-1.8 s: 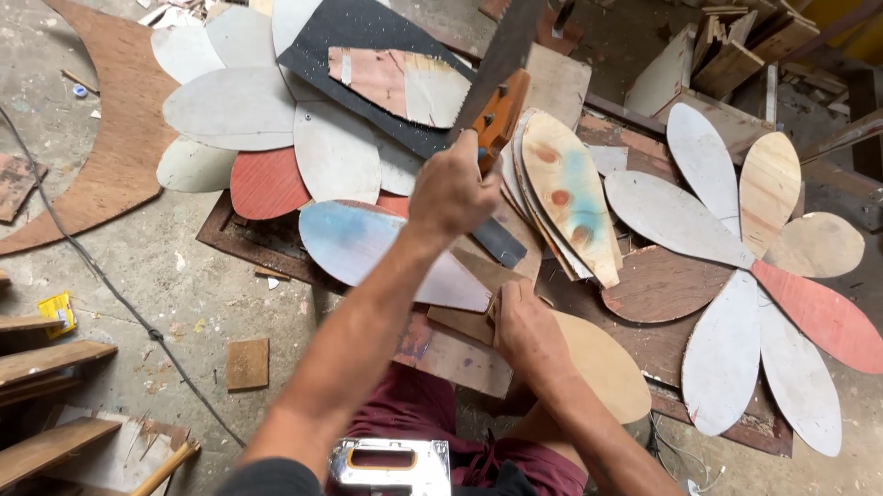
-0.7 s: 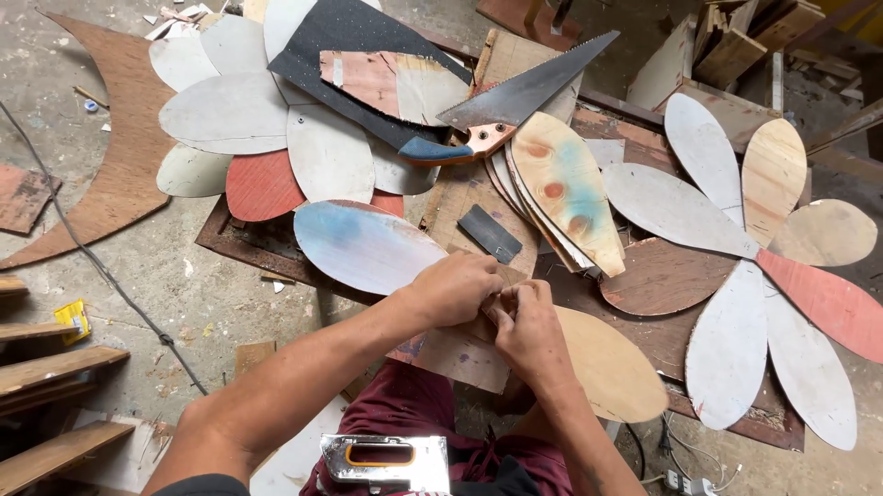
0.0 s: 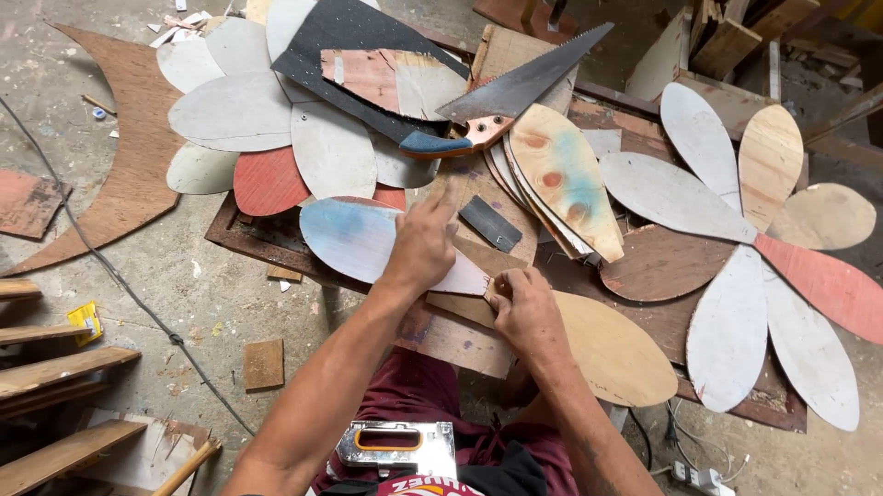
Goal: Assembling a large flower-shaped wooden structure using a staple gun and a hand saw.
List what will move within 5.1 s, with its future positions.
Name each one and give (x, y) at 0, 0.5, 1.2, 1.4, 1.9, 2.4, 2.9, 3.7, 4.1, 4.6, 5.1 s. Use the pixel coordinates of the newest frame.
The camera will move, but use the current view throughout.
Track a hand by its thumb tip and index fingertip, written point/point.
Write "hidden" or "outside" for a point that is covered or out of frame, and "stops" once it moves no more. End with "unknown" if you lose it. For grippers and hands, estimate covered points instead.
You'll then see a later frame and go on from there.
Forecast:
blue and white wooden petal: (382, 247) (380, 244) (377, 242) (378, 246) (380, 243) (383, 241) (382, 246) (363, 247) (371, 244) (364, 268) (368, 248)
plain tan wooden petal: (607, 349) (601, 347) (599, 342) (597, 345) (598, 337) (608, 331) (611, 328) (593, 311) (595, 315) (598, 296) (597, 317)
brown square board: (480, 282) (480, 282) (463, 278) (467, 285) (471, 276) stops
left hand: (454, 223)/(458, 182) (472, 294)/(477, 283) (474, 305)/(476, 290) (474, 307)/(477, 293) (466, 283)/(467, 287) (466, 291)/(477, 272) (465, 291)/(463, 295) (451, 286)/(458, 279) (459, 282)/(469, 273) (459, 299)/(461, 284) (456, 291)/(459, 283)
right hand: (492, 303)/(498, 285) (485, 280)/(489, 280) (484, 259)/(486, 260) (519, 249)/(516, 233) (489, 310)/(494, 281) (492, 310)/(491, 280) (493, 311)/(491, 282) (475, 303)/(472, 275) (481, 297)/(483, 268) stops

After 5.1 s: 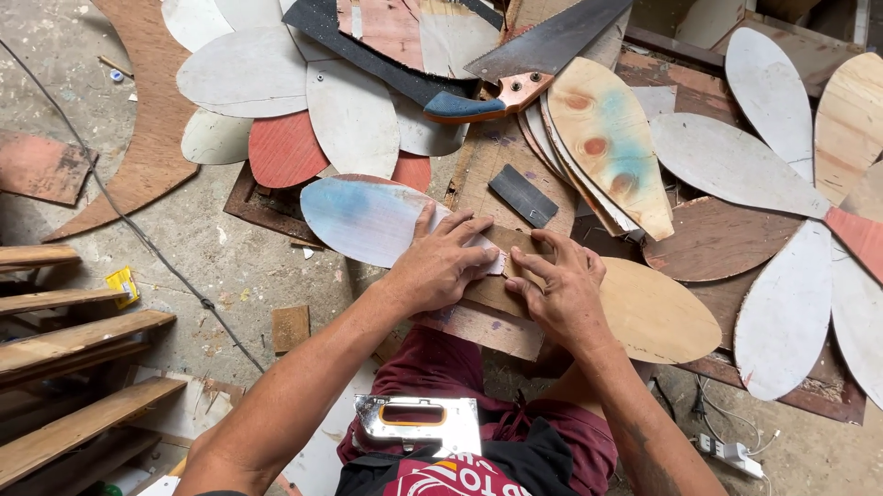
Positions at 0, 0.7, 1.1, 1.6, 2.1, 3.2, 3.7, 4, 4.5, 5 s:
plain tan wooden petal: (640, 309) (637, 307) (641, 304) (639, 303) (637, 303) (639, 304) (641, 301) (640, 304) (649, 310) (659, 319)
right hand: (505, 284)/(511, 253) (508, 291)/(517, 247) (504, 292)/(513, 255) (512, 286)/(512, 262) (510, 286)/(514, 248) (506, 285)/(509, 254) (504, 288)/(509, 257) (503, 287)/(509, 258) (521, 289)/(524, 260) (546, 284)/(550, 255)

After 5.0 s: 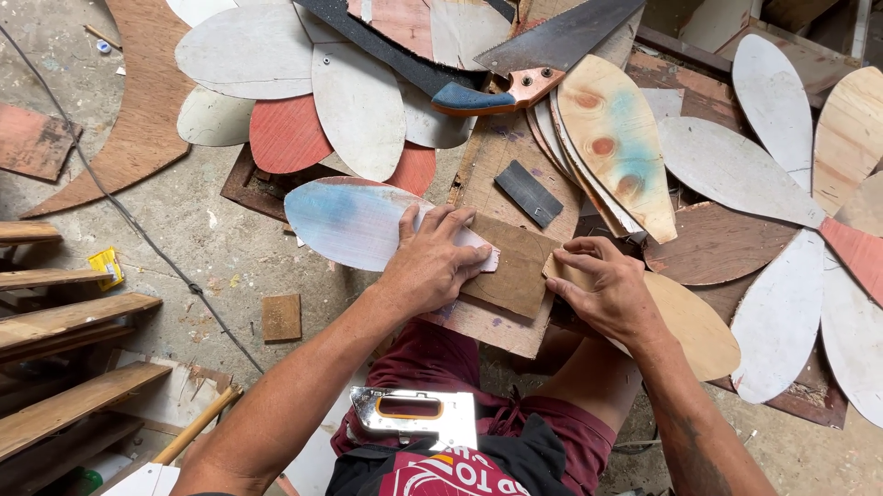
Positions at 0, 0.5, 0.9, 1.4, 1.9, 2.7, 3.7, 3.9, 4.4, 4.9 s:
blue and white wooden petal: (377, 226) (377, 223) (373, 237) (361, 240) (381, 222) (359, 185) (390, 221) (394, 217) (389, 224) (392, 225)
plain tan wooden petal: (662, 321) (696, 323) (675, 321) (682, 322) (682, 324) (683, 324) (682, 328) (680, 324) (681, 324) (672, 318)
left hand: (477, 270)/(484, 256) (476, 268)/(486, 252) (479, 267)/(482, 250) (466, 259)/(467, 248) (491, 265)/(492, 252) (475, 206)/(480, 191) (487, 267)/(492, 256) (490, 268)/(496, 259) (494, 262)/(491, 262) (495, 262)/(493, 262)
right hand: (549, 283)/(553, 254) (567, 283)/(571, 253) (546, 288)/(549, 253) (545, 286)/(549, 256) (546, 286)/(549, 256) (545, 285)/(550, 257) (555, 285)/(558, 255) (548, 285)/(551, 256) (547, 283)/(552, 253) (529, 282)/(533, 250)

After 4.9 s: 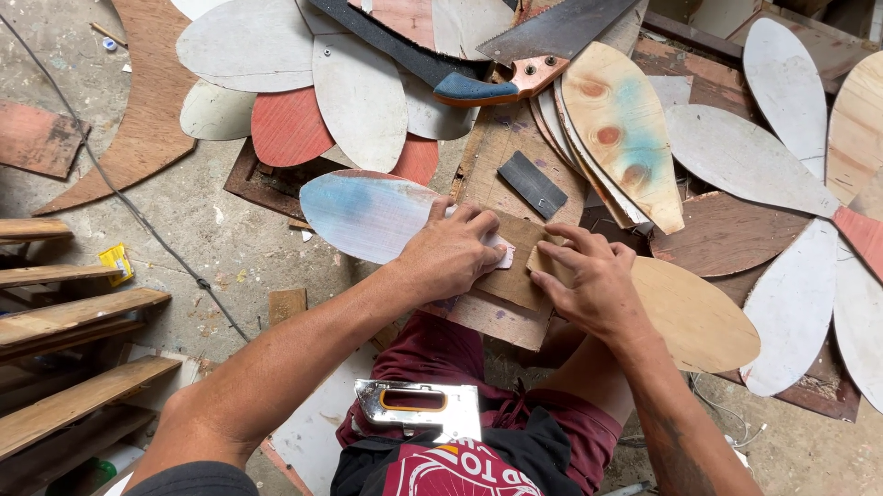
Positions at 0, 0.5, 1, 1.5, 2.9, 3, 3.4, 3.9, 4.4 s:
plain tan wooden petal: (676, 313) (648, 301) stops
left hand: (496, 257)/(495, 257) (494, 261)/(489, 262) (494, 261)/(492, 259) (485, 264)/(486, 267) (488, 262)/(488, 262) (489, 263)/(488, 262) (494, 259)/(491, 261) (495, 259)/(495, 256) (492, 275)/(501, 262)
right hand: (531, 277)/(535, 245) (518, 276)/(515, 245) (515, 272)/(517, 251) (514, 274)/(517, 254) (511, 276)/(512, 267) stops

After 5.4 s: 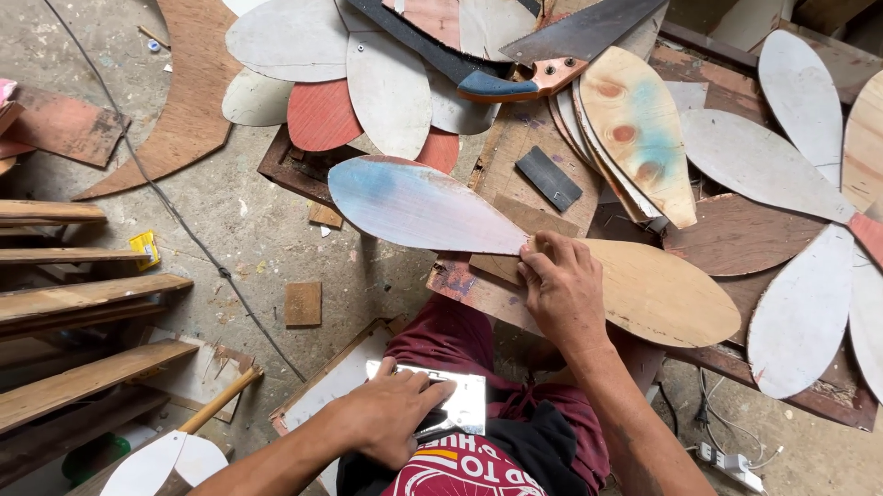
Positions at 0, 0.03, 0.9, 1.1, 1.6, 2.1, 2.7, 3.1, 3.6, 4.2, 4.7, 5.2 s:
chrome staple gun: (430, 397) (430, 397) (451, 353) (443, 322) (431, 320) (462, 303) (479, 300) (480, 299) (483, 302) (479, 295) (479, 298) (474, 305)
left hand: (398, 447)/(447, 385) (402, 448)/(448, 385) (446, 376)/(466, 358) (452, 352)/(454, 334) (431, 334)/(447, 316) (468, 288)/(479, 269) (480, 272)/(486, 273) (478, 270)/(484, 274) (482, 275)/(488, 280) (480, 270)/(485, 274) (481, 273)/(485, 278) (481, 277)/(482, 285)
right hand: (519, 264)/(523, 255) (519, 264)/(523, 254) (532, 250)/(525, 250) (526, 252)/(526, 253) (531, 245)/(538, 249) (536, 248)/(534, 249) (537, 250)/(543, 224) (532, 260)/(511, 223) (531, 260)/(538, 260) (524, 258)/(527, 243) (519, 258)/(517, 247) (527, 261)/(528, 257)

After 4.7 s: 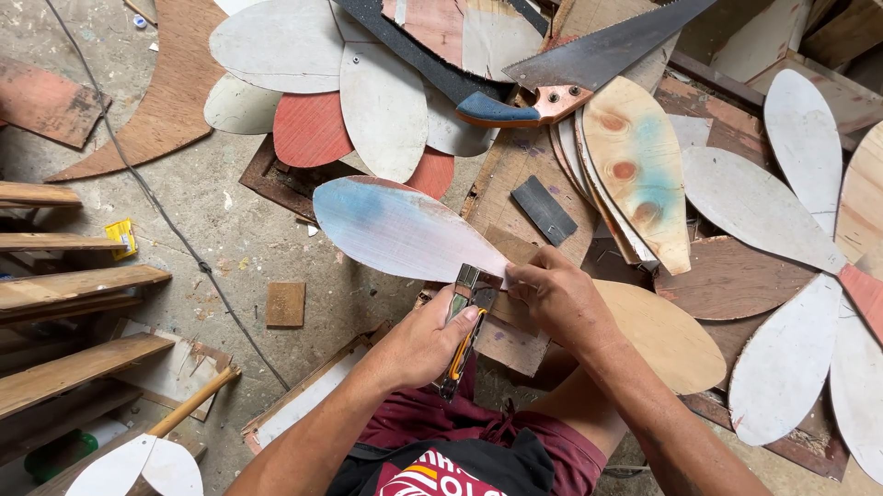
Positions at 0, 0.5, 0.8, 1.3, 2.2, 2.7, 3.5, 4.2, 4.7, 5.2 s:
plain tan wooden petal: (643, 335) (640, 337) (638, 326) (640, 325) (636, 324) (642, 321) (635, 300) (630, 281) (634, 272) (646, 285)
chrome staple gun: (465, 328) (465, 332) (463, 328) (464, 328) (491, 313) (491, 317) (484, 326) (491, 329) (494, 317) (488, 305)
left hand: (468, 311)/(472, 312) (468, 315)/(469, 320) (466, 314)/(469, 309) (468, 314)/(469, 313) (502, 333)/(480, 296) (505, 339)/(477, 303) (492, 355)/(463, 315) (498, 360)/(469, 324) (491, 346)/(471, 308) (503, 332)/(481, 294)

